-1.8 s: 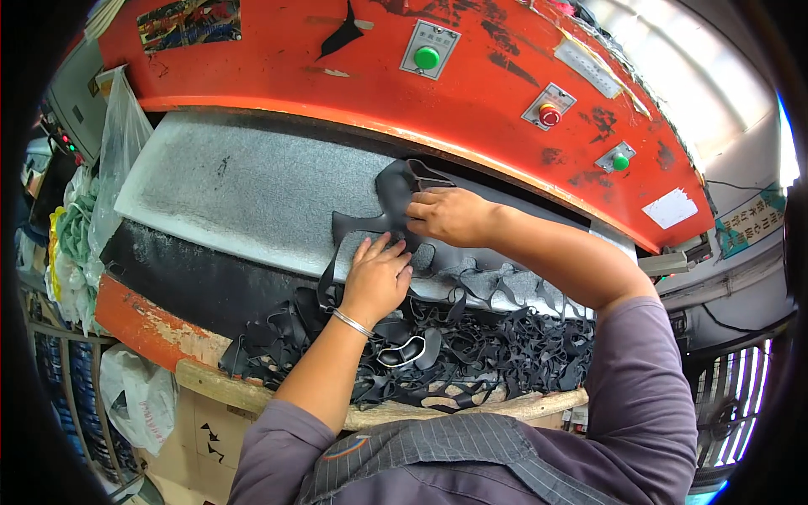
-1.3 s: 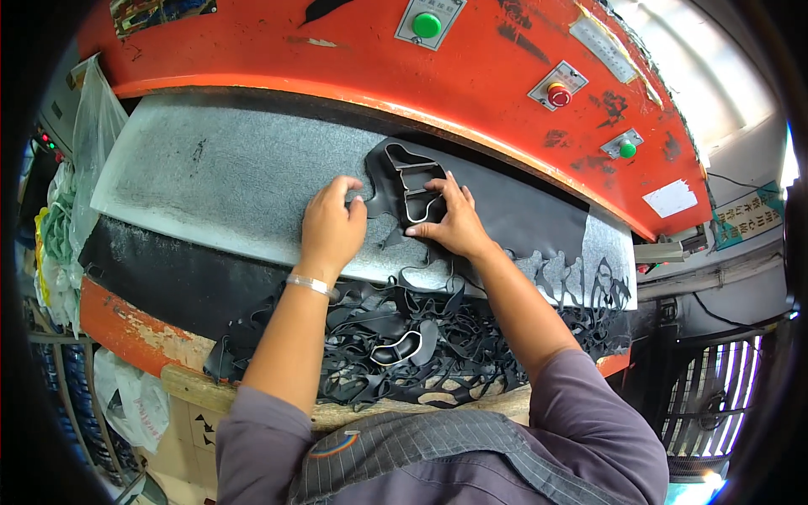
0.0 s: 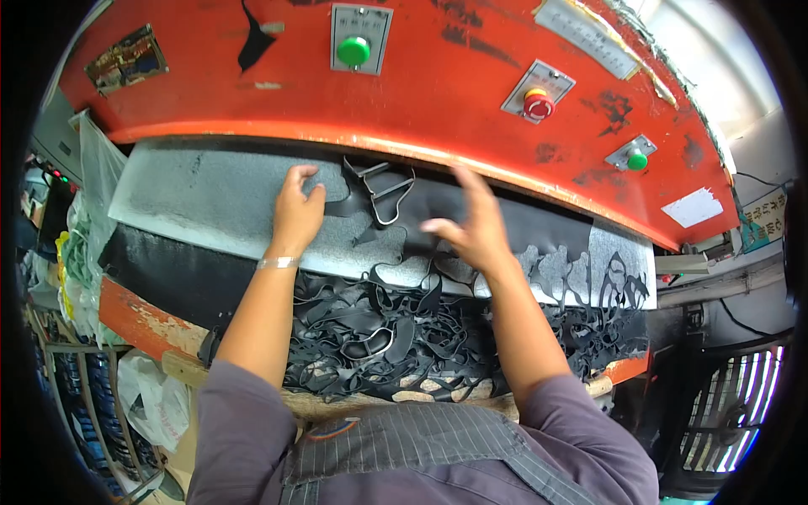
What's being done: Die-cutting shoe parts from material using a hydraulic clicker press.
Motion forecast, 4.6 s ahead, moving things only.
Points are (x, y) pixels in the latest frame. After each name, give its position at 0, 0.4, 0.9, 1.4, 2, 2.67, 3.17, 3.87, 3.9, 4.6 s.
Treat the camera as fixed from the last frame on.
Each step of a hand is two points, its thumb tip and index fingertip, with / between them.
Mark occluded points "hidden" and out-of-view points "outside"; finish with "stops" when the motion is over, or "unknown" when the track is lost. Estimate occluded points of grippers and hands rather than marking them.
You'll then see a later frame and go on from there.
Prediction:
large boot-shaped metal cutting die: (383, 188) (383, 188) (383, 188) (383, 188) (437, 195) (445, 211) (442, 208) hidden hidden hidden
sliding press table with cutting board and wooden handle: (372, 284) (372, 284) (391, 280) (394, 282) (394, 282) (394, 282) (394, 282) (394, 282) (394, 282) (409, 284)
left hand: (324, 185)/(320, 169) (398, 111)/(376, 132) (390, 420)/(381, 413) (380, 362)/(369, 359) (413, 270)/(409, 240) (412, 277)/(413, 256) (407, 264)/(405, 241) (370, 251)/(352, 264) (369, 240)/(351, 253) (406, 410)/(398, 401)
right hand: (431, 227)/(461, 170) (689, 187)/(701, 194) (410, 432)/(410, 405) (401, 349)/(412, 309) (424, 202)/(455, 175) (431, 262)/(462, 220) (439, 250)/(475, 204) (662, 257)/(689, 252) (666, 250)/(693, 248) (439, 410)/(449, 393)

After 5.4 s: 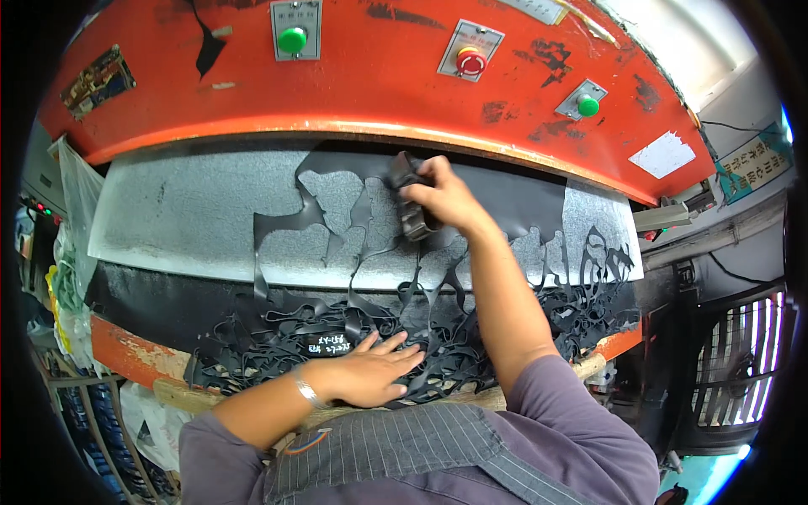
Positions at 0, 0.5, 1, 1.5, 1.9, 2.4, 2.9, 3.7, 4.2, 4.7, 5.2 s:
large boot-shaped metal cutting die: (412, 197) (448, 205) (445, 206) (445, 279) (445, 279) (445, 279) (476, 192) (488, 203) (493, 234) stops
sliding press table with cutting board and wooden handle: (372, 293) (372, 293) (372, 293) (372, 293) (380, 287) (377, 283) (422, 291) (422, 291) (422, 291) (422, 291) (418, 277)
left hand: (401, 384)/(420, 351) (412, 244)/(415, 217) (404, 236)/(404, 212) (268, 192)/(265, 215) (393, 430)/(388, 420) (392, 419)/(380, 409) (447, 243)/(441, 229) (463, 245)/(463, 226) (222, 124)/(228, 137) (270, 248)/(256, 252) (444, 403)/(435, 395)
right hand: (406, 198)/(424, 178) (437, 257)/(456, 207) (433, 256)/(451, 199) (618, 187)/(659, 184) (413, 430)/(414, 408) (409, 404)/(416, 376) (460, 195)/(469, 175) (477, 247)/(492, 203) (601, 179)/(616, 174) (602, 248)/(599, 249) (474, 401)/(483, 379)

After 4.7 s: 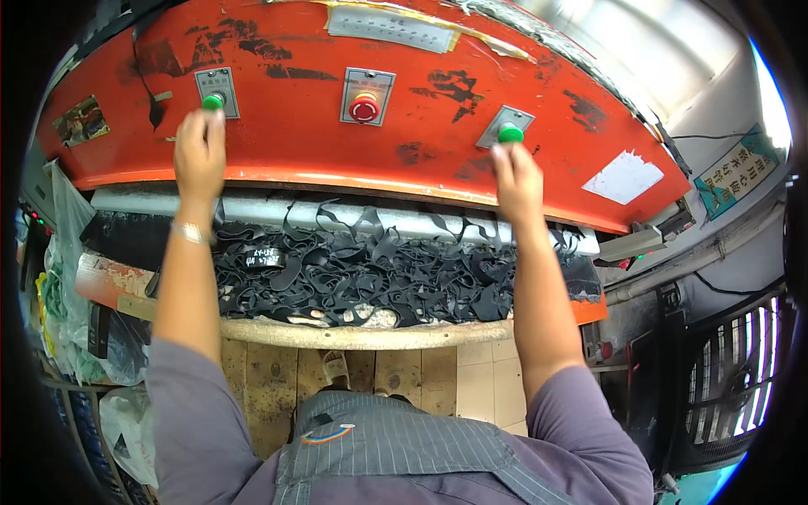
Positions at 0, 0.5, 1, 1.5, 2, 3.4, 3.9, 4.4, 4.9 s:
large boot-shaped metal cutting die: (401, 173) (401, 173) (401, 173) (398, 155) (432, 168) hidden hidden (479, 163) (456, 154)
sliding press table with cutting board and wooden handle: (347, 235) (353, 234) (364, 233) (355, 257) (355, 257) (355, 257) (314, 226) (391, 232) (391, 232)
left hand: (228, 121)/(220, 133) (359, 333)/(351, 326) (358, 310)/(346, 310) (381, 201)/(373, 198) (417, 210)/(416, 199) (238, 70)/(228, 89) (435, 339)/(423, 333) (467, 282)/(446, 288) (420, 209)/(415, 189)
right hand: (486, 153)/(491, 162) (403, 354)/(408, 325) (407, 345)/(412, 321) (400, 156)/(412, 145) (425, 200)/(442, 167) (486, 109)/(502, 112) (462, 354)/(463, 327) (489, 246)/(493, 226) (444, 158)/(457, 154)

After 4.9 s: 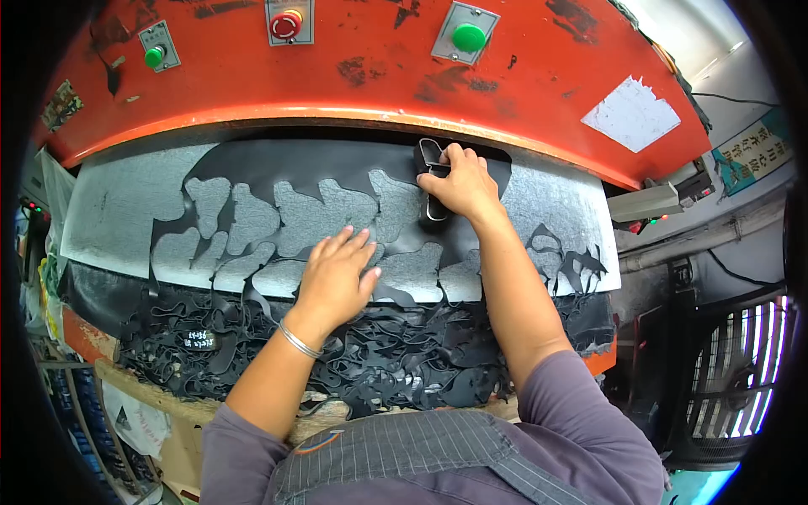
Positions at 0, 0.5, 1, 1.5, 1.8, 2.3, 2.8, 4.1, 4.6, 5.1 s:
large boot-shaped metal cutting die: (436, 181) (447, 208) (454, 207) (466, 212) (462, 216) (458, 215) (461, 228) (461, 228) (461, 228) (485, 211)
sliding press table with cutting board and wooden handle: (341, 300) (341, 300) (341, 300) (341, 300) (341, 300) (341, 300) (341, 300) (313, 286) (335, 302) (335, 302)
left hand: (378, 271)/(373, 237) (417, 276)/(414, 258) (419, 281)/(415, 259) (417, 270)/(411, 253) (415, 270)/(410, 255) unknown
right hand: (419, 183)/(441, 168) (440, 253)/(466, 213) (455, 245)/(476, 223) (476, 243)/(484, 218) (456, 273)/(476, 220) (455, 268)/(472, 220) (451, 264)/(487, 211) (393, 420)/(398, 407) (419, 311)/(445, 270) (482, 211)/(495, 196)

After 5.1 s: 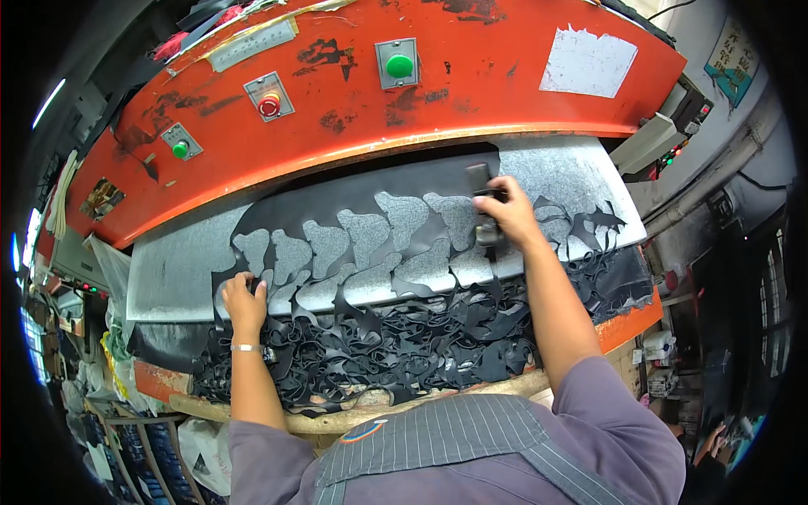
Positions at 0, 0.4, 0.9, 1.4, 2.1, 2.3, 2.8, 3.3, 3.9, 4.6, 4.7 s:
large boot-shaped metal cutting die: (484, 205) (442, 371) (437, 371) (439, 367) stops
small curved metal cutting die: (271, 351) (271, 351) (271, 351) (284, 366) (407, 283) (450, 239) (437, 233) (434, 229) (454, 238) (444, 238) (444, 238)
stack of black cut shoe pieces: hidden (428, 361) (301, 397) (214, 445) (293, 363) (347, 332) (420, 281) (417, 274) (430, 282) (181, 249) (172, 258)
left hand: (265, 281)/(253, 276) (431, 375)/(420, 338) (301, 412)/(294, 397) (204, 458)/(200, 429) (305, 365)/(299, 358) (356, 337)/(344, 328) (423, 293)/(408, 286) (422, 286)/(409, 283) (429, 294)/(420, 285) (168, 228)/(182, 237) (156, 236)/(165, 245)
right hand: (480, 205)/(491, 190) (444, 382)/(435, 350) (442, 399)/(441, 365) (289, 382)/(291, 359) (400, 303)/(397, 272) (457, 251)/(440, 228) (454, 243)/(451, 201) (443, 243)/(445, 206) (453, 248)/(459, 214) (438, 180)/(466, 155) (439, 180)/(470, 166)

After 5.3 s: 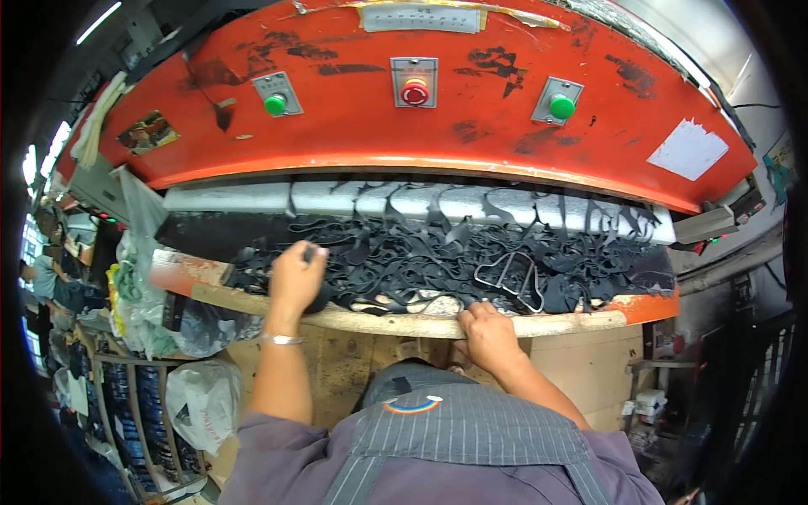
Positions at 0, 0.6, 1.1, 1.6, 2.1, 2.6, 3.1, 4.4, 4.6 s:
small curved metal cutting die: (514, 185) (514, 185) (519, 209) (527, 250) (419, 417) (380, 436) (397, 347) hidden hidden
sliding press table with cutting board and wooden handle: (410, 225) (302, 431) stops
stack of black cut shoe pieces: (313, 280) (314, 307) (465, 306) (468, 325) (405, 438) (385, 467) (389, 437) stops
left hand: (329, 250)/(319, 256) (324, 284)/(314, 288) (482, 320)/(469, 288) (490, 334)/(473, 320) (414, 437)/(397, 435) (390, 470)/(370, 458) (399, 440)/(389, 431) (394, 445)/(384, 429) (395, 449)/(383, 428)
right hand: (461, 346)/(464, 323) (498, 229)/(509, 212) (546, 138)/(550, 137) (547, 253)/(537, 243) (425, 447)/(406, 437) (394, 470)/(377, 457) (408, 377)/(391, 368) (406, 452)/(378, 435) (405, 449)/(375, 436)

